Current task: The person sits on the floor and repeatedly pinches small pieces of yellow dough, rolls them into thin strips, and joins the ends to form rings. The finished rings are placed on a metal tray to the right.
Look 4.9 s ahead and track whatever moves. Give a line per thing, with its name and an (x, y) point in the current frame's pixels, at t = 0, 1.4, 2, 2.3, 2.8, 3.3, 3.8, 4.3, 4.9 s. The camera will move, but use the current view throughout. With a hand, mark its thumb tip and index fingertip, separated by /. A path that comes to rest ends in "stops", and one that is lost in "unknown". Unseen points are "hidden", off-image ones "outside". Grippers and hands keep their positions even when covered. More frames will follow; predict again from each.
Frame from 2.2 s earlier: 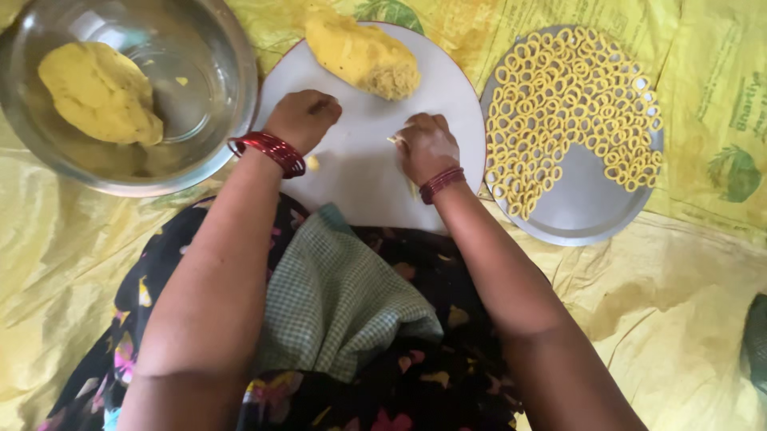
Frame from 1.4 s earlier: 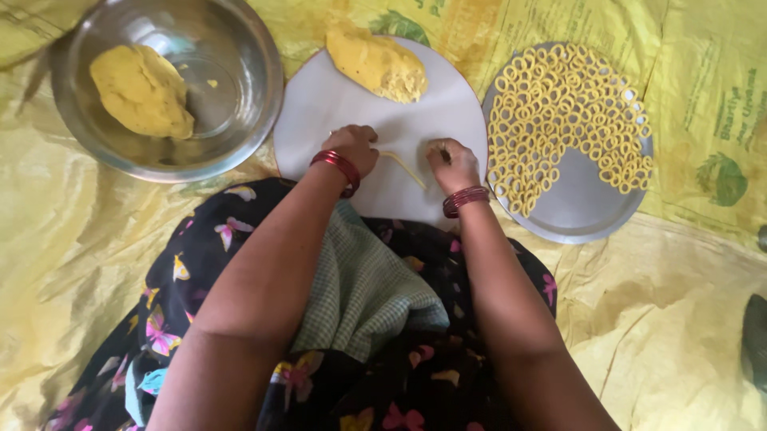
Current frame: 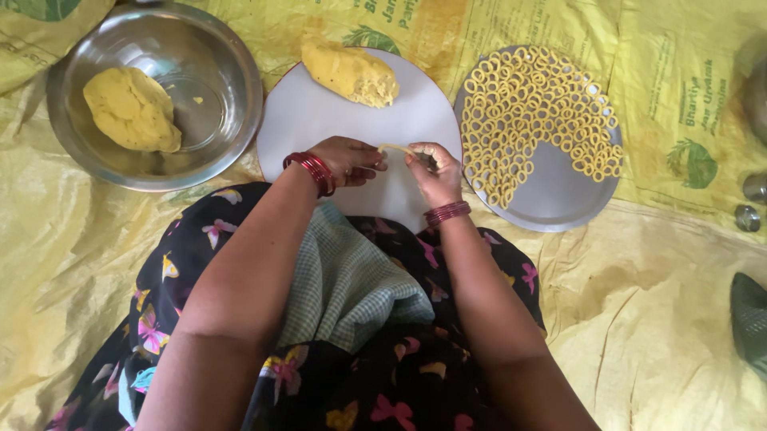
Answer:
yellow dough strip shaped into a ring: (397, 147) (379, 161) (381, 149) (383, 143) (386, 147) (394, 148) (394, 148) (400, 151) (399, 159)
left hand: (379, 154)/(382, 158) (375, 179)/(376, 163) (383, 161)/(386, 155) (373, 139)/(384, 143) (378, 138)/(386, 142) (383, 142)/(393, 150) (385, 143)/(393, 148) (389, 150)/(400, 152) (385, 133)/(401, 160)
right hand: (408, 159)/(412, 150) (407, 162)/(411, 150) (417, 163)/(417, 158) (423, 160)/(423, 157) (418, 161)/(425, 151) (395, 171)/(397, 167) (393, 168)/(394, 162) (398, 159)/(417, 150) (391, 162)/(405, 141)

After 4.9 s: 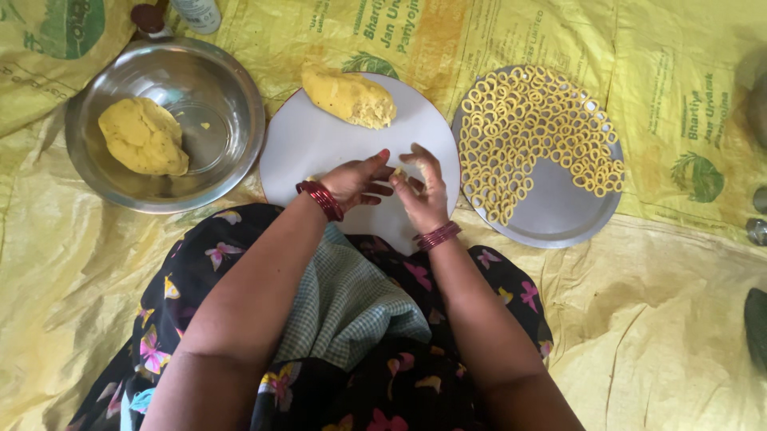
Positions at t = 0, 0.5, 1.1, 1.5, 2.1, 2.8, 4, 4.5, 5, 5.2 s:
yellow dough strip shaped into a ring: (399, 175) (397, 174) (388, 170) (383, 167) (382, 161) (375, 161) hidden (406, 202) (526, 187) (562, 191)
thin yellow dough strip: hidden hidden (412, 185) (412, 184) (412, 185) (427, 181) (438, 178) stops
left hand: (385, 151)/(402, 177) (389, 164)/(393, 172) (383, 162)/(389, 168) (379, 149)/(391, 163) (376, 156)/(389, 162) (369, 147)/(388, 157) (405, 210)/(402, 195) (415, 175)/(411, 169) (358, 186)/(354, 182) (355, 185)/(349, 181)
right hand: (391, 178)/(405, 158) (425, 163)/(411, 155) (412, 193)/(418, 182) (419, 188)/(422, 184) (415, 189)/(420, 179) (424, 184)/(424, 175) (436, 180)/(415, 180) (435, 184)/(408, 181) (528, 182)/(530, 172) (559, 188)/(565, 179)

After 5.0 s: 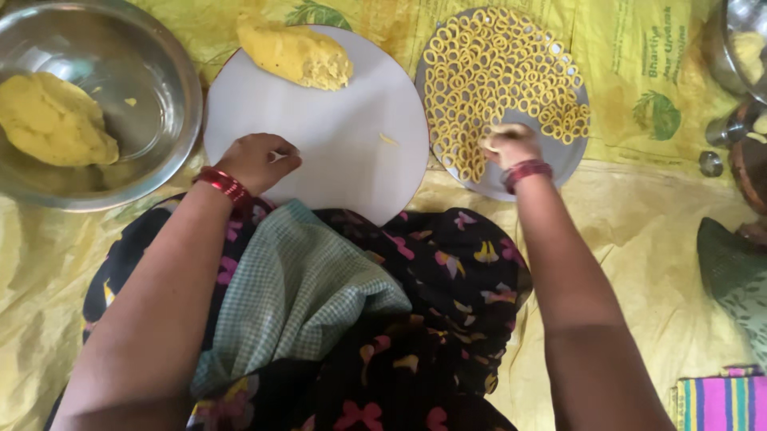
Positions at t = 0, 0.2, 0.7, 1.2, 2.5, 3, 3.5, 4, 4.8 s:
yellow dough strip shaped into a ring: (489, 144) (527, 144) (520, 131) hidden hidden hidden hidden hidden hidden
thin yellow dough strip: (387, 139) (387, 139) (387, 139) (387, 139) (331, 164) (367, 144) (371, 159) hidden hidden
left hand: (298, 161)/(294, 156) (295, 159)/(290, 155) (291, 152)/(285, 148) (286, 148)/(280, 142) (334, 156)/(330, 168) (320, 156)/(322, 161) (272, 151)/(269, 148) (276, 149)/(267, 134) (281, 142)/(267, 130)
right hand: (491, 137)/(493, 126) (524, 141)/(530, 131) (517, 127)/(519, 125) (488, 108)/(484, 105) (329, 173)/(328, 156) (368, 143)/(368, 136) (379, 165)/(378, 157) (357, 153)/(397, 127) (368, 119)/(406, 95)

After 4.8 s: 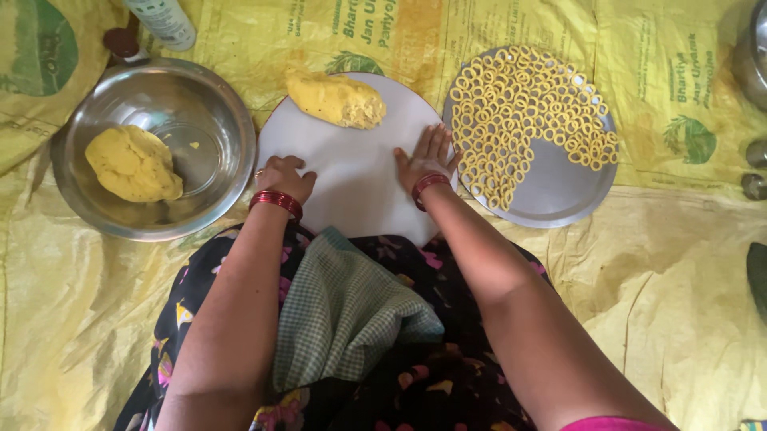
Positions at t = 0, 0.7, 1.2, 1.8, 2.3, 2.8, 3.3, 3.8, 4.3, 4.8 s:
left hand: (314, 175)/(301, 165) (381, 209)/(375, 202) (394, 282)/(393, 279) (400, 270)/(399, 270) (411, 264)/(408, 259) (387, 253)/(387, 251) (322, 167)/(320, 169) (309, 160)/(307, 162) stops
right hand: (395, 149)/(430, 125) (460, 161)/(473, 165) (378, 220)/(392, 183) (414, 184)/(408, 181) (435, 161)/(433, 150) (381, 203)/(392, 170) (378, 225)/(385, 190) (373, 187)/(385, 152) (366, 238)/(374, 201) (368, 193)/(379, 156)

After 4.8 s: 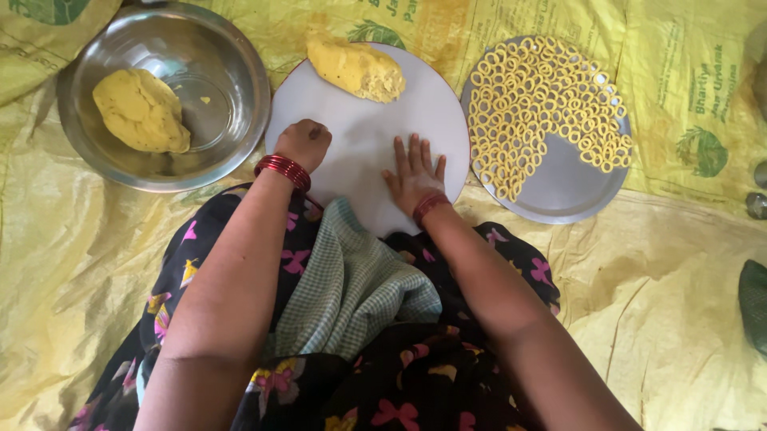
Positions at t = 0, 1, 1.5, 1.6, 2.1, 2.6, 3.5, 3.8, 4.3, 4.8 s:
thin yellow dough strip: (411, 168) (406, 161) (406, 156) (406, 155) (404, 166) (403, 177) (403, 177) (403, 160) (401, 179) (394, 176)
left hand: (327, 132)/(323, 131) (328, 132)/(322, 132) (327, 133)/(322, 131) (329, 133)/(322, 130) (328, 133)/(323, 131) (329, 135)/(324, 132) (330, 136)/(324, 134) (331, 137)/(325, 135) (337, 143)/(331, 140) (354, 157)/(349, 150)
right hand: (383, 174)/(398, 137) (379, 200)/(389, 165) (381, 174)/(393, 138) (378, 185)/(387, 148) (370, 187)/(379, 149) (369, 224)/(376, 187) (376, 225)/(386, 189) (382, 187)/(400, 149) (437, 180)/(440, 167) (414, 181)/(418, 174)

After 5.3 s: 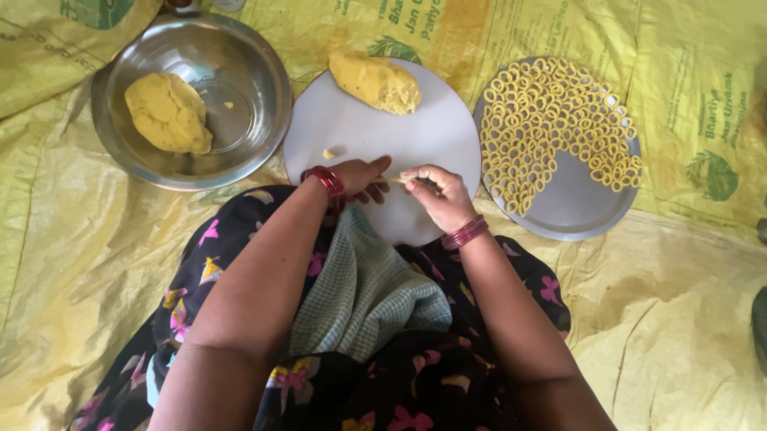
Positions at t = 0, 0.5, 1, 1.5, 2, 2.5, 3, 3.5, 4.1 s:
thin yellow dough strip: (393, 181) (403, 168) (401, 168) (398, 181) (403, 172) (399, 165) stops
left hand: (386, 158)/(385, 191) (388, 175)/(389, 178) (396, 179)/(395, 170) (392, 188)/(394, 178) (394, 171)/(401, 169) (392, 161)/(400, 162) (391, 159)/(402, 161) (391, 172)/(401, 162) (394, 174)/(406, 168)
right hand: (409, 183)/(405, 176) (421, 179)/(422, 170) (404, 186)/(410, 170) (413, 184)/(415, 173) (430, 178)/(433, 171) stops

